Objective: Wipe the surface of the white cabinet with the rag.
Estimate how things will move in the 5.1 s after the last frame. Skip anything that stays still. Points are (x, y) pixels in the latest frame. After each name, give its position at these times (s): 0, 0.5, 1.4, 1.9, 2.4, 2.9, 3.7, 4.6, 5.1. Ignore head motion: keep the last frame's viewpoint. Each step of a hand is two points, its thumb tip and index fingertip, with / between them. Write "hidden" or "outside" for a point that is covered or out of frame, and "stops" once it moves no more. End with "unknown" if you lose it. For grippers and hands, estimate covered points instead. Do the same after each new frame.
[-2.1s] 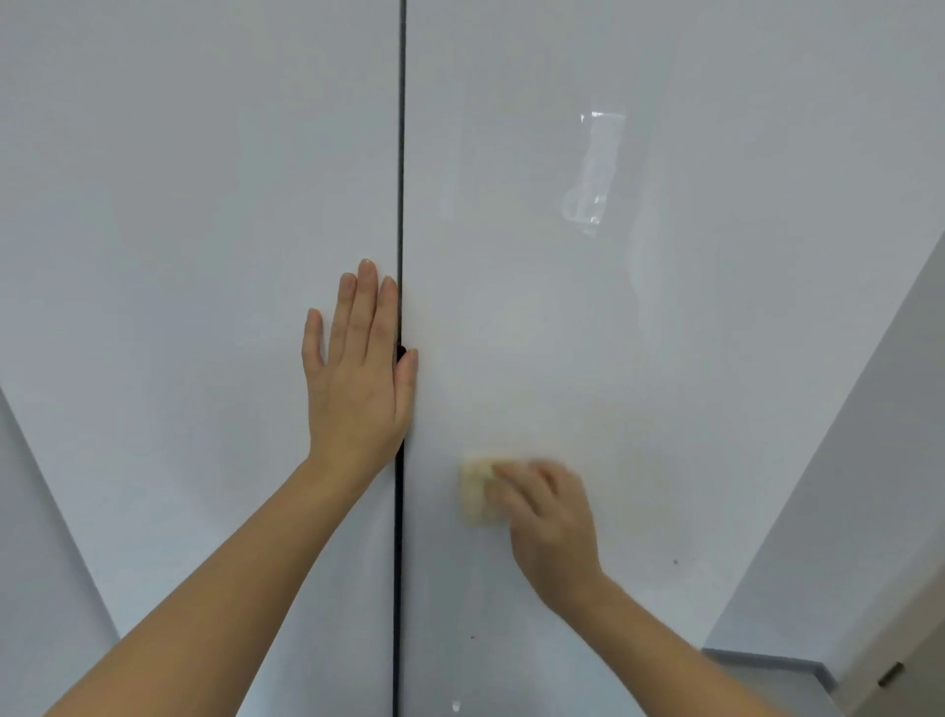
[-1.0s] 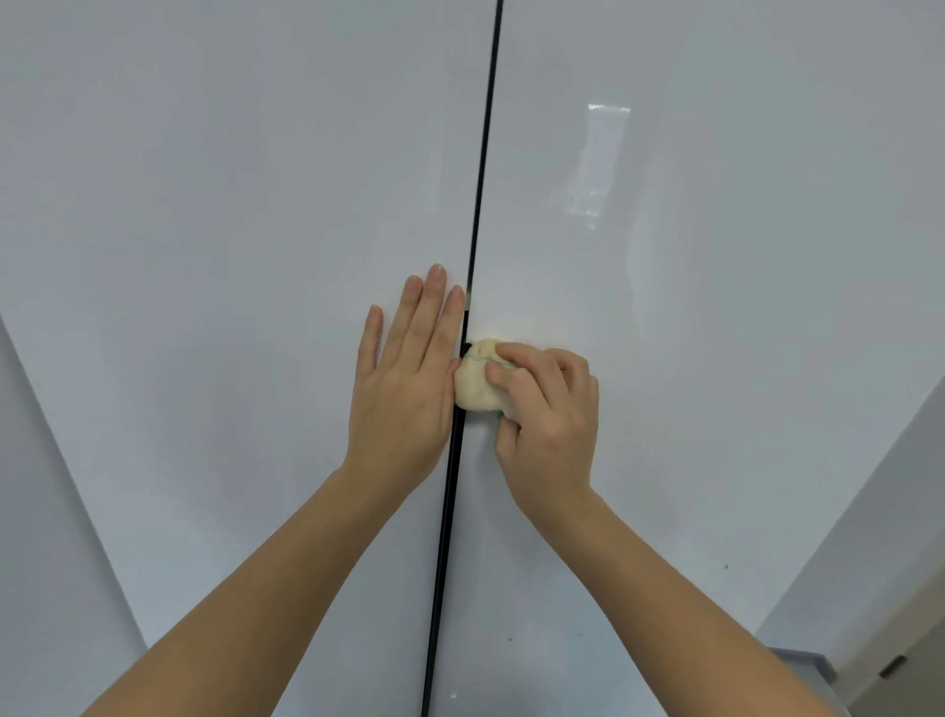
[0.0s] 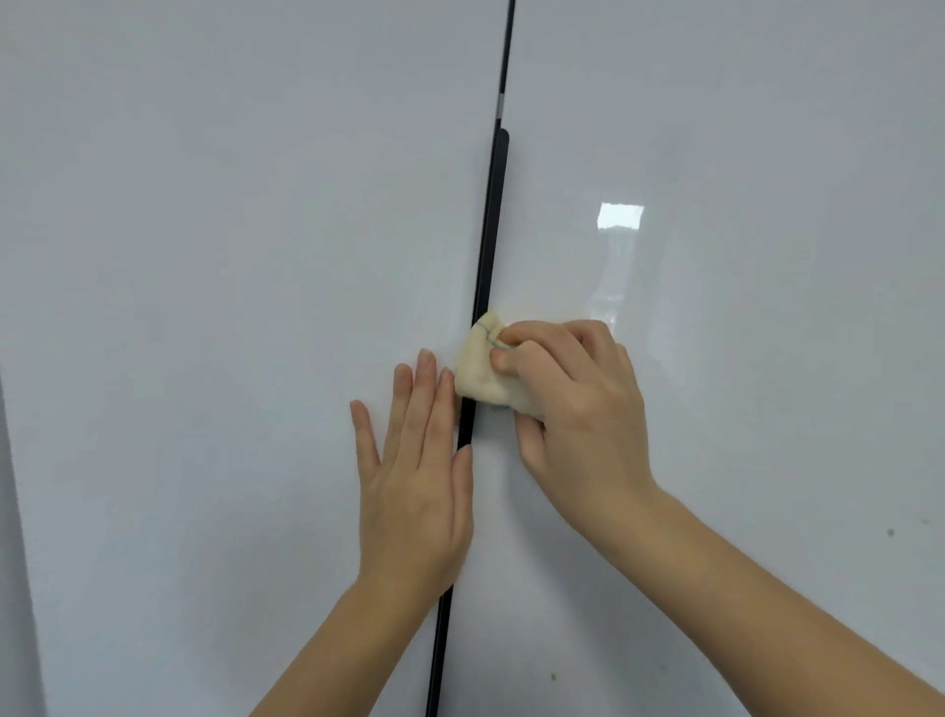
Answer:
yellow rag with teal trim: (493, 365) (479, 521) (614, 478) (684, 549) (749, 601) (871, 559) (892, 611) (730, 655) (658, 633)
left hand: (451, 435)/(435, 365) (442, 529)/(437, 456) (452, 521)/(432, 459) (453, 522)/(431, 458) (453, 523)/(430, 459) (452, 530)/(431, 466) stops
right hand: (539, 381)/(506, 364) (515, 534)/(491, 519) (662, 497)/(617, 464) (726, 563)/(692, 539) (790, 609)/(757, 580) (907, 602)/(880, 545) (928, 644)/(900, 589) (774, 692)/(737, 638) (712, 682)/(666, 606)

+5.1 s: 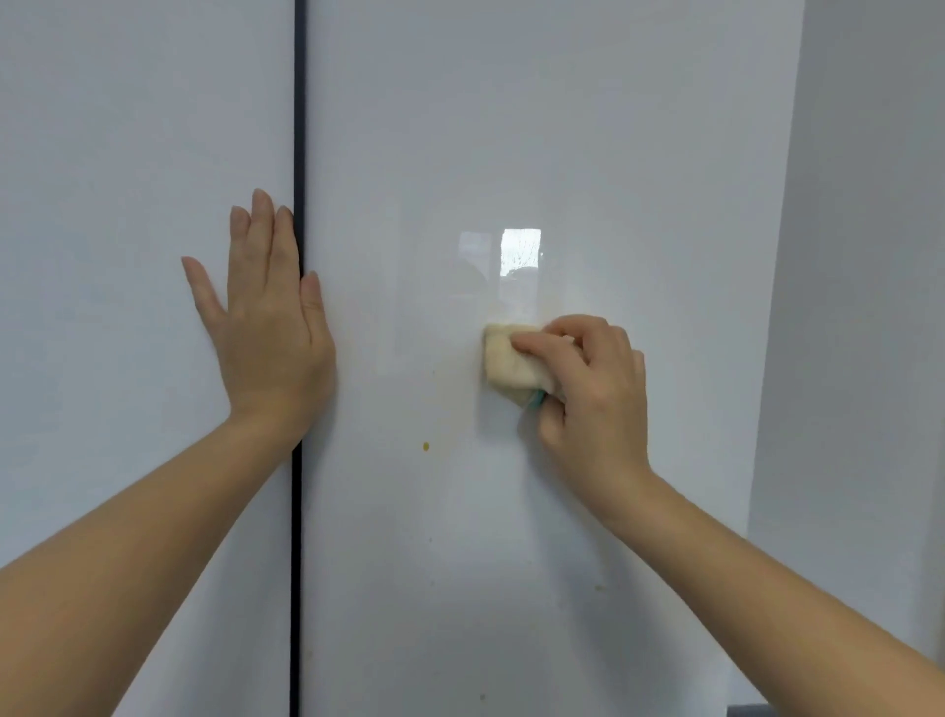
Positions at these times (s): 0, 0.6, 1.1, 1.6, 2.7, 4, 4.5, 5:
yellow rag with teal trim: (520, 361) (420, 498) (414, 372) (377, 396) (324, 481) outside outside (329, 462)
left hand: (293, 275)/(268, 208) (294, 276)/(271, 207) (294, 284)/(278, 212) (275, 357)/(280, 288) (267, 362)/(250, 290) (269, 365)/(258, 297) (270, 364)/(256, 295) (265, 371)/(256, 306)
right hand: (569, 386)/(525, 337) (455, 506)/(419, 475) (464, 396)/(420, 356) (432, 408)/(377, 367) (368, 464)/(320, 448) outside (369, 43)/outside (366, 470)/(331, 443)

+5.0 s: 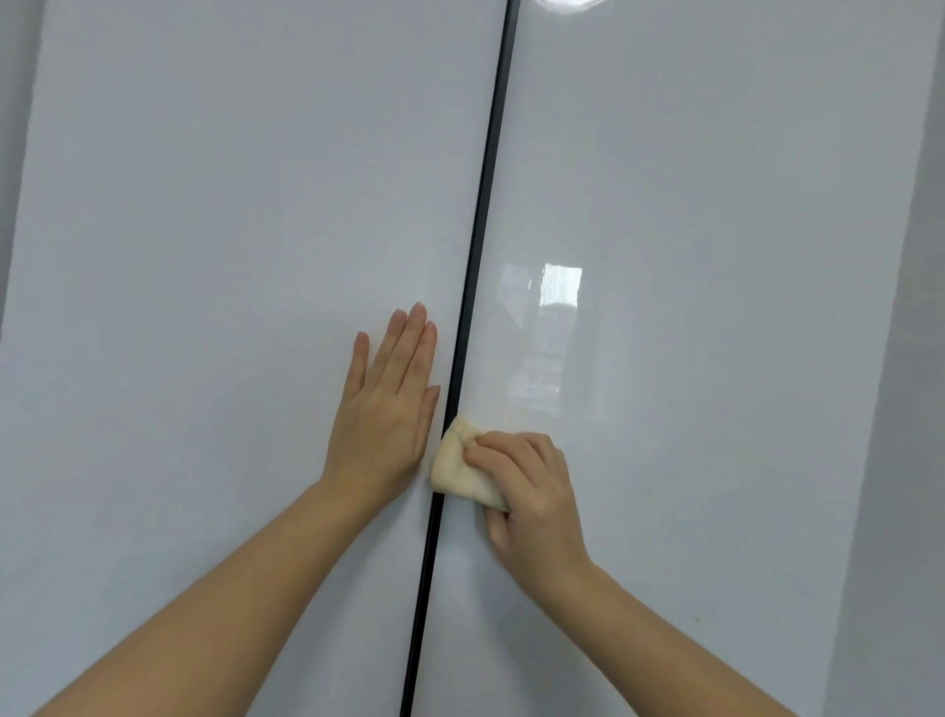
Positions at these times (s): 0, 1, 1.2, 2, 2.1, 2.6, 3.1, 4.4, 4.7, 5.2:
yellow rag with teal trim: (468, 466) (537, 696) (575, 555) (664, 668) (699, 560) (760, 542) (791, 581) outside (533, 615) (460, 521)
left hand: (426, 380)/(422, 324) (440, 468)/(430, 408) (443, 467)/(428, 408) (444, 469)/(427, 409) (444, 468)/(426, 407) (444, 468)/(427, 408) (442, 469)/(427, 408) (440, 472)/(426, 408) (442, 477)/(430, 409) (422, 489)/(431, 424)
right hand: (496, 477)/(474, 449) (574, 652)/(547, 665) (605, 559)/(585, 529) (705, 647)/(668, 634) (736, 579)/(693, 548) (782, 559)/(760, 522) (816, 603)/(789, 561) outside (568, 628)/(542, 594) (495, 544)/(471, 499)

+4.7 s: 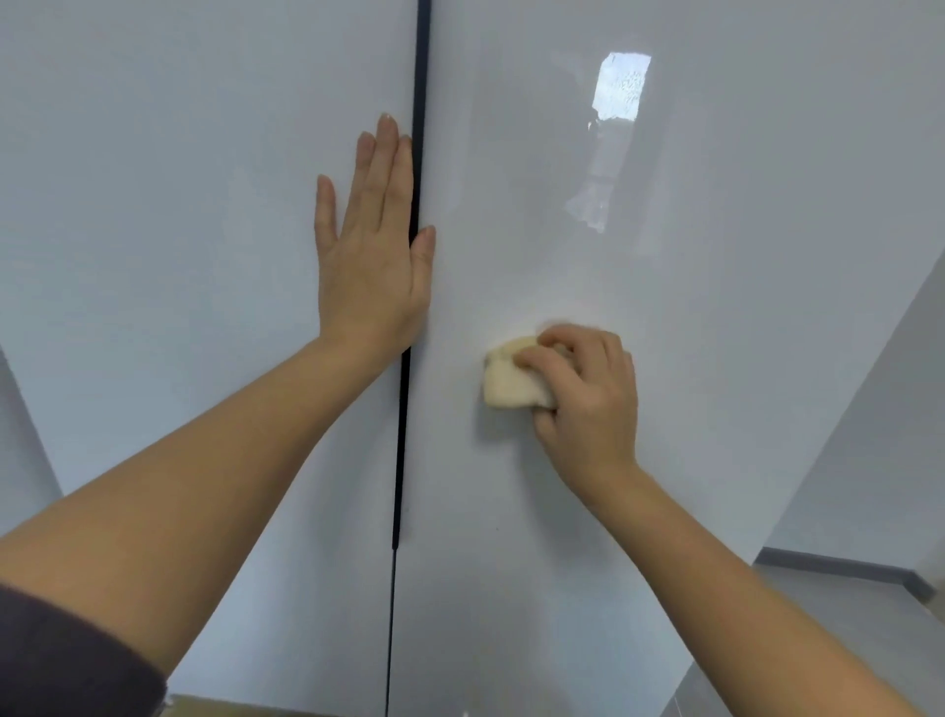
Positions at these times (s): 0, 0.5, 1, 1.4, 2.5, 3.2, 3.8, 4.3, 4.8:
yellow rag with teal trim: (520, 374) (437, 274) (424, 378) (410, 523) (548, 485) (636, 559) (725, 506) (610, 531) (462, 499)
left hand: (415, 226)/(393, 136) (391, 237)/(396, 156) (363, 377)/(369, 322) (372, 450)/(380, 399) (404, 452)/(383, 397) (409, 447)/(380, 394) (409, 445)/(382, 394) (402, 445)/(379, 395) (400, 461)/(379, 402)
right hand: (555, 387)/(530, 355) (476, 298)/(448, 249) (458, 381)/(432, 356) (437, 502)/(418, 496) (580, 481)/(552, 466) (667, 552)/(638, 536) (735, 517)/(724, 488) (639, 536)/(612, 505) (493, 479)/(473, 474)

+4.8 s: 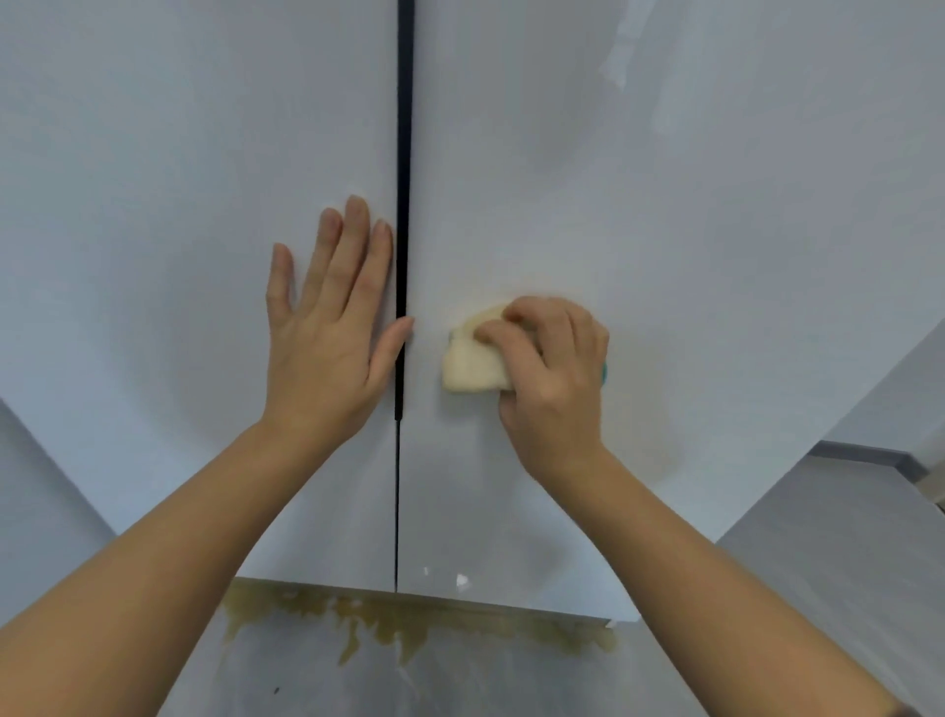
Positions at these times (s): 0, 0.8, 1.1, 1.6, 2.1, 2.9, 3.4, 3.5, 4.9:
yellow rag with teal trim: (484, 353) (467, 502) (471, 526) (435, 604) (421, 627) (425, 560) (447, 450) (455, 432) (474, 585)
left hand: (401, 306)/(367, 218) (347, 437)/(364, 400) (406, 504)/(417, 517) (416, 608)/(411, 605) (399, 626)/(398, 631) (394, 547)/(393, 551) (405, 434)/(410, 440) (411, 424)/(420, 428) (448, 576)/(448, 580)
right hand: (527, 324)/(497, 324) (460, 477)/(464, 460) (482, 509)/(479, 495) (459, 592)/(445, 590) (438, 626)/(435, 633) (446, 561)/(442, 560) (484, 446)/(472, 443) (492, 430)/(479, 422) (498, 580)/(498, 588)

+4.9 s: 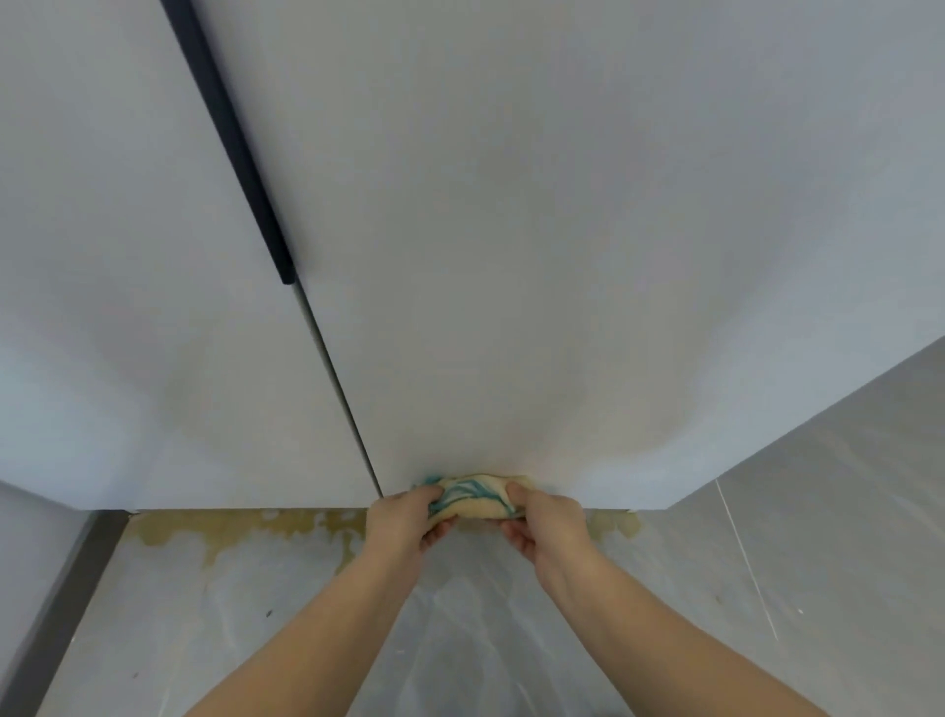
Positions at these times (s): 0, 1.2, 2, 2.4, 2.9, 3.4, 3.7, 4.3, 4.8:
yellow rag with teal trim: (475, 498) (568, 501) (542, 522) (549, 503) (568, 443) (704, 182) (823, 132) (606, 535) (600, 512)
left hand: (442, 490)/(442, 495) (525, 488)/(530, 496) (507, 517)/(511, 520) (512, 495)/(515, 499) (519, 430)/(527, 437) (593, 145)/(624, 146) (669, 125)/(712, 118) (576, 528)/(581, 533) (567, 509)/(573, 513)
right hand: (504, 489)/(504, 499) (616, 488)/(595, 491) (570, 514)/(565, 521) (584, 490)/(577, 497) (620, 421)/(605, 433) (851, 120)/(789, 155) outside/(937, 103) (636, 532)/(628, 536) (634, 503)/(629, 509)

